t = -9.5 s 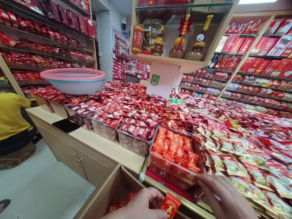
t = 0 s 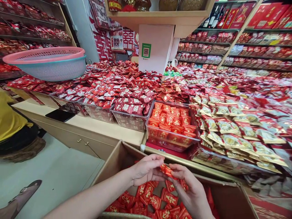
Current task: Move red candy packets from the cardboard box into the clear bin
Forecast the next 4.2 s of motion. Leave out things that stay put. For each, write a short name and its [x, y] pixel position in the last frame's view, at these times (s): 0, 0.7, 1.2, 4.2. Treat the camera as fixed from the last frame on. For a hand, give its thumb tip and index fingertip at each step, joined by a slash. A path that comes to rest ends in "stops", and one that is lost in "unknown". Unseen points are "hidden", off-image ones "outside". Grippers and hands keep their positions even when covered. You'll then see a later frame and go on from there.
red candy packet with gold lettering: [167, 171] [159, 170] [175, 149] hidden
left hand: [163, 160]/[165, 160] [162, 173]/[163, 157] [156, 156]/[159, 160] [171, 188]/[175, 178]
right hand: [173, 179]/[171, 176] [166, 182]/[162, 178] [183, 154]/[180, 149] [171, 171]/[174, 172]

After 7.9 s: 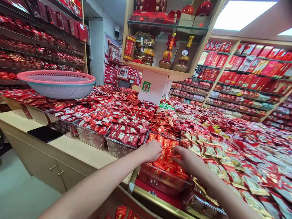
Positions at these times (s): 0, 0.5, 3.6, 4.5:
red candy packet with gold lettering: [175, 152] [171, 159] hidden hidden
red candy packet with gold lettering: hidden hidden outside [176, 212]
left hand: [161, 155]/[161, 154] [163, 156]/[169, 154] outside outside
right hand: [174, 157]/[173, 156] [178, 161]/[177, 165] outside [183, 214]/[182, 208]

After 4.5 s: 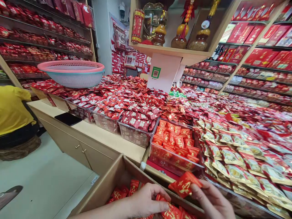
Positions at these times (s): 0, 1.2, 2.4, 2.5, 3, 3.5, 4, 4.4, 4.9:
red candy packet with gold lettering: [185, 185] [167, 136] hidden hidden hidden hidden hidden hidden hidden
red candy packet with gold lettering: [169, 210] [162, 205] [168, 185] [190, 170] [179, 134] [170, 142] [169, 145] [167, 143] hidden
left hand: [172, 208]/[170, 201] [160, 203]/[163, 198] [158, 177]/[161, 169] [156, 164]/[162, 158] [165, 148]/[165, 146] [165, 147]/[165, 147] [159, 140]/[161, 139] [157, 139]/[162, 139] [156, 136]/[159, 138]
right hand: [192, 187]/[191, 183] [161, 140]/[164, 139] [176, 188]/[174, 185] [190, 174]/[188, 168] [182, 134]/[181, 130] [174, 143]/[170, 143] [173, 144]/[172, 144] [171, 143]/[169, 140] [163, 144]/[158, 145]

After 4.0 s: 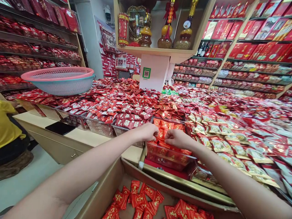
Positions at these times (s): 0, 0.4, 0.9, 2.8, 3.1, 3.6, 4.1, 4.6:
left hand: [153, 139]/[155, 138] [152, 138]/[156, 137] [150, 135]/[154, 137] [166, 136]/[165, 137] [172, 134]/[169, 134] unknown
right hand: [167, 141]/[167, 142] [165, 140]/[163, 138] [157, 142]/[153, 144] [171, 138]/[173, 136] [183, 140]/[182, 138] [180, 127]/[182, 127] [179, 126]/[181, 127] [181, 124]/[183, 127]

